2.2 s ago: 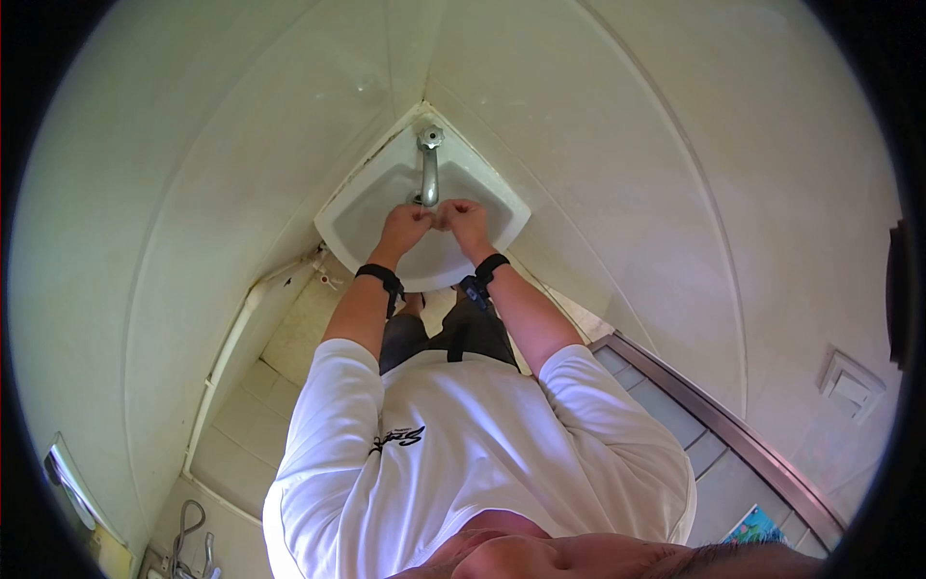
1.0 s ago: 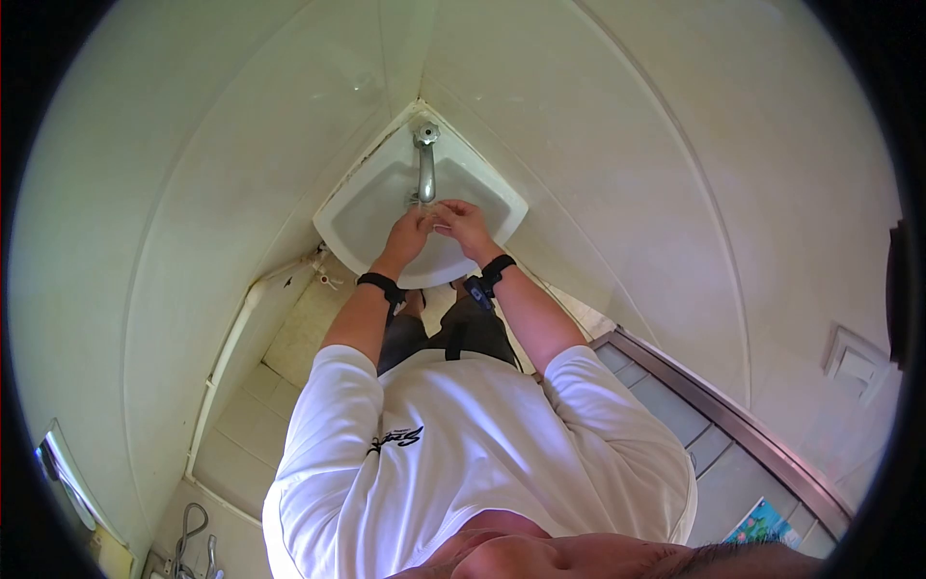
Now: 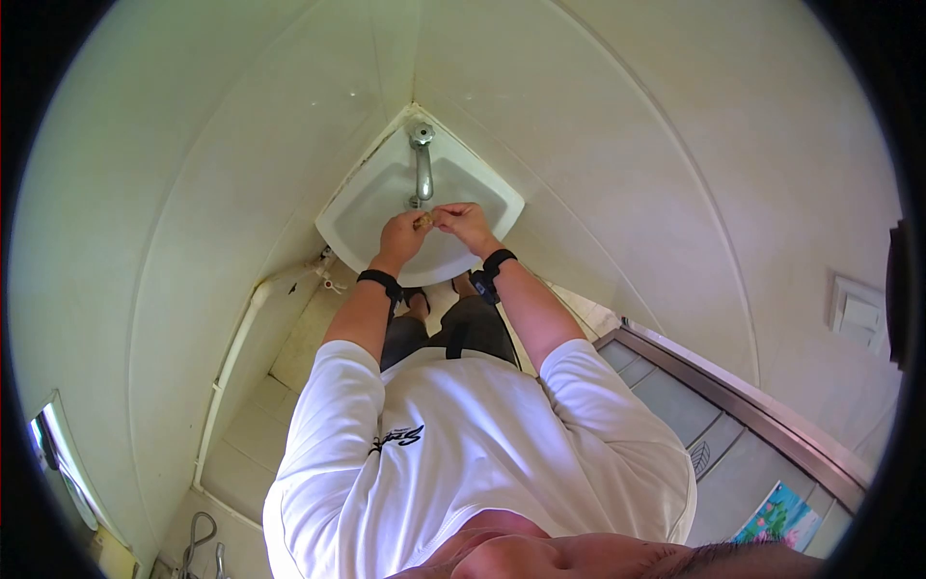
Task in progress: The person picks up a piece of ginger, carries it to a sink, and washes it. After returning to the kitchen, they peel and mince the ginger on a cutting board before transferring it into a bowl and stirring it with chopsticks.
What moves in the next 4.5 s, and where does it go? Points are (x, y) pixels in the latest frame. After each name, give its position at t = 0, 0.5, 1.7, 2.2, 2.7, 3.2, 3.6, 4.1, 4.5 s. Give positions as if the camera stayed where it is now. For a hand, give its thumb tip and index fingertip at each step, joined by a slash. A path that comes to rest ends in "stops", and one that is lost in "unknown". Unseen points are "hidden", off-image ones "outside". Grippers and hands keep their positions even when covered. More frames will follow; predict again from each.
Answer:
knobby ginger root: (428, 219) (437, 215) (509, 263) (659, 388) (706, 384) (703, 310) (699, 263) (656, 225) (642, 169)
left hand: (431, 225)/(428, 216) (435, 213)/(431, 209) (503, 270)/(505, 256) (659, 388)/(657, 383) (705, 388)/(703, 382) (703, 318)/(697, 307) (700, 272)/(693, 261) (661, 237)/(649, 224) (647, 176)/(636, 172)
right hand: (436, 215)/(432, 211) (442, 206)/(440, 213) (547, 279)/(547, 285) (649, 400)/(655, 392) (702, 392)/(702, 387) (714, 334)/(713, 333) (721, 308)/(719, 306) (723, 272)/(722, 270) (728, 201)/(729, 197)

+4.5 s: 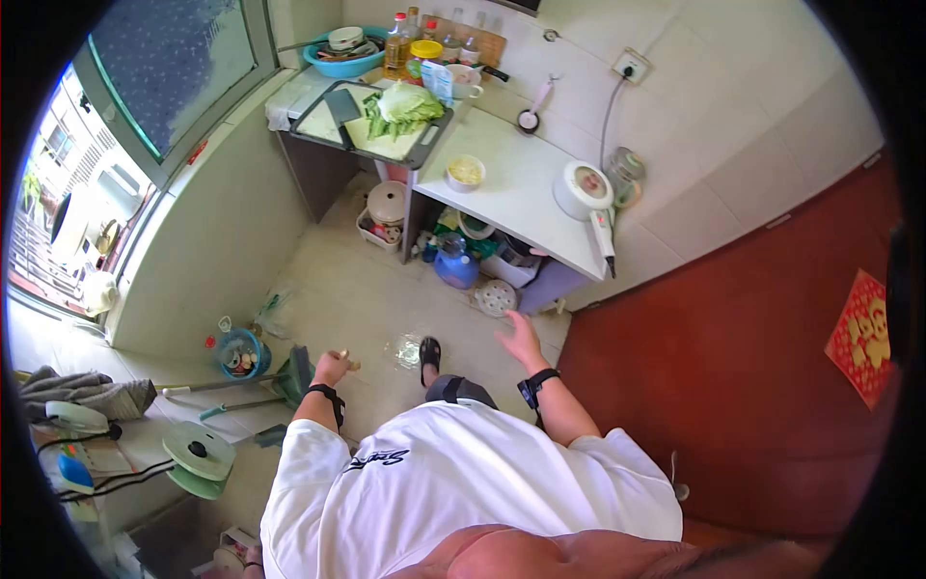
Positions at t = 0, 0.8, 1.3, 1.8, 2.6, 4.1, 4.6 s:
knobby ginger root: (344, 355) (300, 126) (339, 101) hidden hidden (338, 87) (338, 87)
steel cleaver: (343, 109) (341, 99) (355, 86) (337, 87) (354, 82) (349, 94) (349, 96)
left hand: (349, 363)/(342, 361) (296, 131)/(293, 125) (328, 113)/(337, 103) (335, 104)/(334, 104) (335, 86)/(336, 87) (350, 121)/(344, 120) (349, 118)/(345, 119)
right hand: (499, 330)/(505, 321) (338, 142)/(340, 122) (350, 117)/(364, 112) (336, 114)/(346, 115) (347, 111)/(353, 119) (349, 129)/(357, 130) (349, 129)/(355, 131)

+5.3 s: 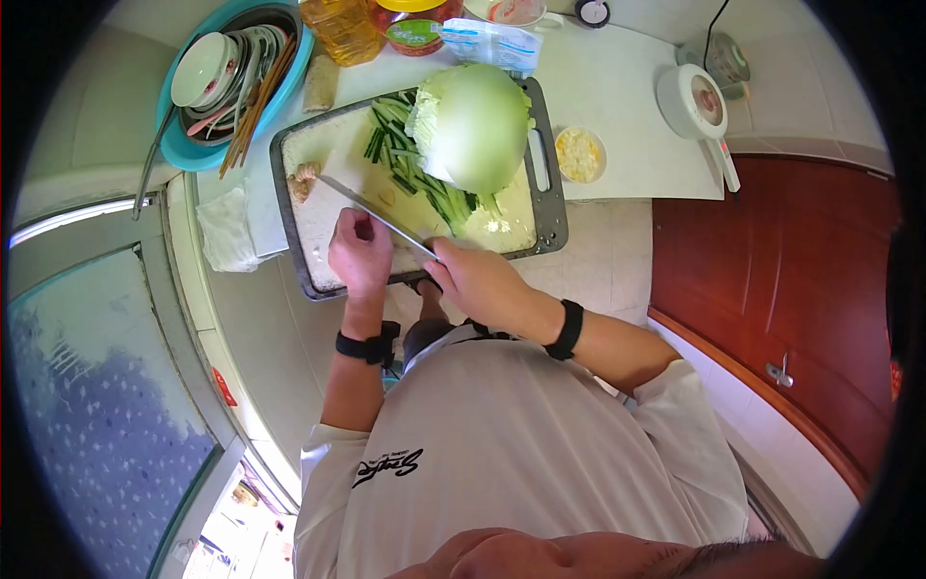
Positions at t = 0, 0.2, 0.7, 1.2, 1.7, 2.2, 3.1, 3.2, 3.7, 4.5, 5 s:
steel cleaver: (376, 214) (385, 216) (379, 214) (361, 196) (371, 227) (372, 219) (355, 206) (362, 216) (365, 223) (359, 215) (355, 223)
left hand: (375, 213)/(369, 224) (374, 212)/(368, 224) (372, 214)/(367, 226) (361, 227)/(358, 230) (376, 225)/(368, 234) (373, 222)/(367, 232) (369, 230)/(366, 244) (370, 226)/(369, 240) (371, 223)/(370, 233) (368, 225)/(367, 234) (361, 224)/(360, 233)
right hand: (429, 267)/(441, 256) (441, 276)/(452, 269) (435, 275)/(448, 267) (407, 247)/(422, 239) (430, 286)/(442, 274) (424, 275)/(438, 265) (401, 252)/(419, 244) (405, 262)/(422, 253) (415, 273)/(430, 261) (408, 261)/(424, 255) (397, 262)/(413, 254)

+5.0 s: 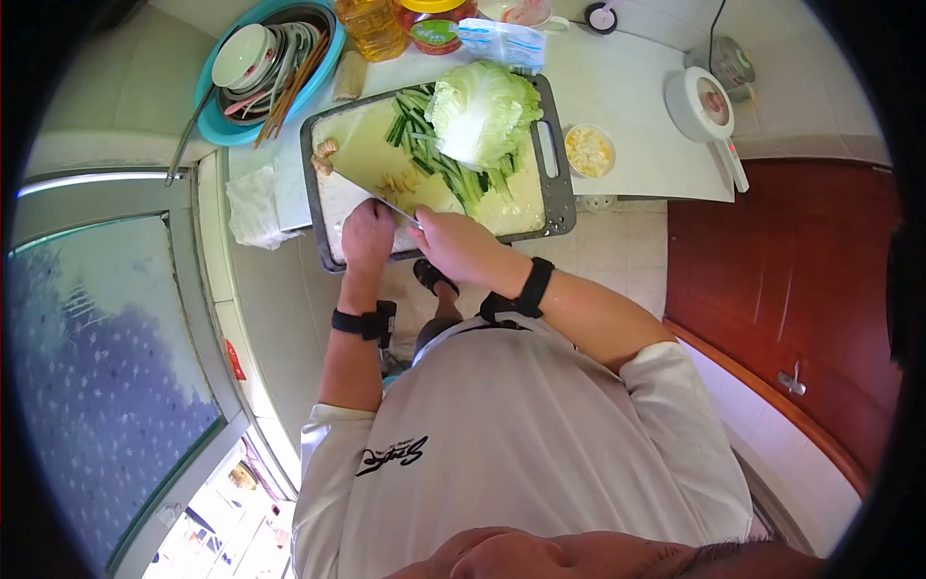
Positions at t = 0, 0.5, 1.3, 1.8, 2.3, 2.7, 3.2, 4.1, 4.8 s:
steel cleaver: (375, 195) (399, 165) (412, 181) (403, 188) (387, 186) (387, 188) (374, 183) stops
small cut ginger chunk: hidden (390, 187) (386, 202) (382, 205) hidden hidden hidden hidden hidden
left hand: (381, 203)/(380, 213) (381, 192)/(367, 195) (384, 211)/(369, 179) (392, 206)/(375, 179) (384, 206)/(379, 193) (375, 209)/(373, 198) (374, 208)/(374, 203) stops
right hand: (412, 233)/(427, 227) (438, 216)/(456, 218) (458, 229)/(473, 224) (437, 243)/(455, 243) (417, 245)/(431, 242) (418, 253)/(434, 249) (405, 241)/(421, 239) stops

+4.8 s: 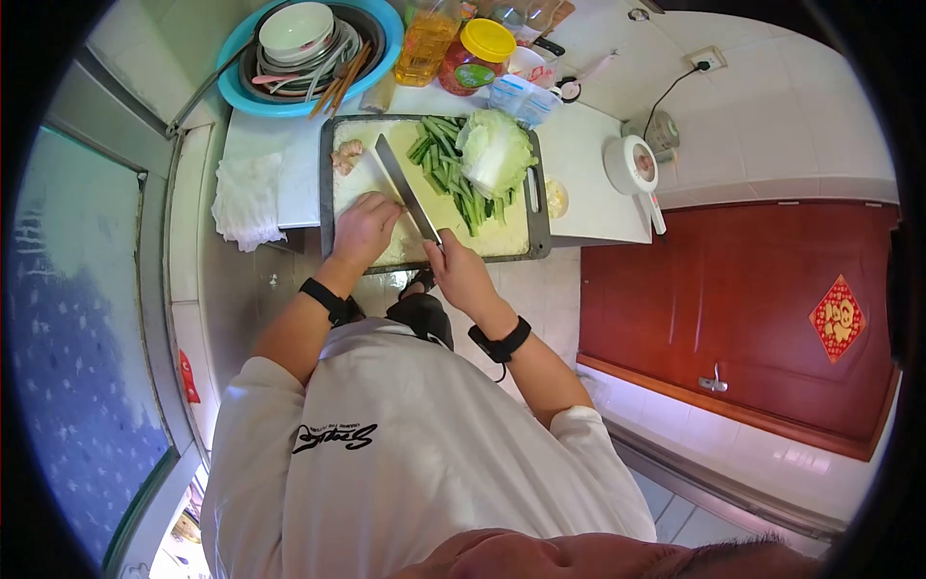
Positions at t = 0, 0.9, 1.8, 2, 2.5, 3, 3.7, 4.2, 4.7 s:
right hand: (427, 246)/(441, 248) (429, 252)/(440, 255) (428, 240)/(438, 246) (431, 248)/(443, 253) (434, 257)/(447, 258) (425, 247)/(438, 252) (413, 232)/(426, 234) (433, 247)/(436, 254) (421, 233)/(427, 242)

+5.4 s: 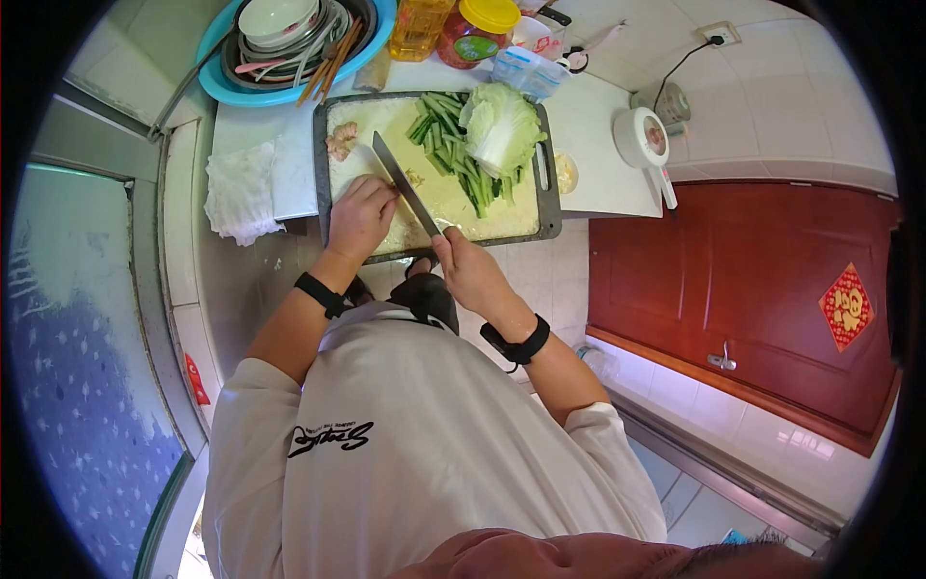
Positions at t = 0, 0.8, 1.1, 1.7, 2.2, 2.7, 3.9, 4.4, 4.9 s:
steel cleaver: (405, 184) (400, 180) (397, 160) (391, 178) (394, 177) (391, 174) (403, 176) (405, 183) (400, 187)
right hand: (437, 239)/(445, 246) (432, 233)/(441, 242) (424, 218)/(431, 225) (424, 230)/(432, 237) (425, 232)/(433, 241) (424, 229)/(432, 238) (440, 229)/(450, 229) (439, 238)/(449, 238) (435, 242)/(445, 242)

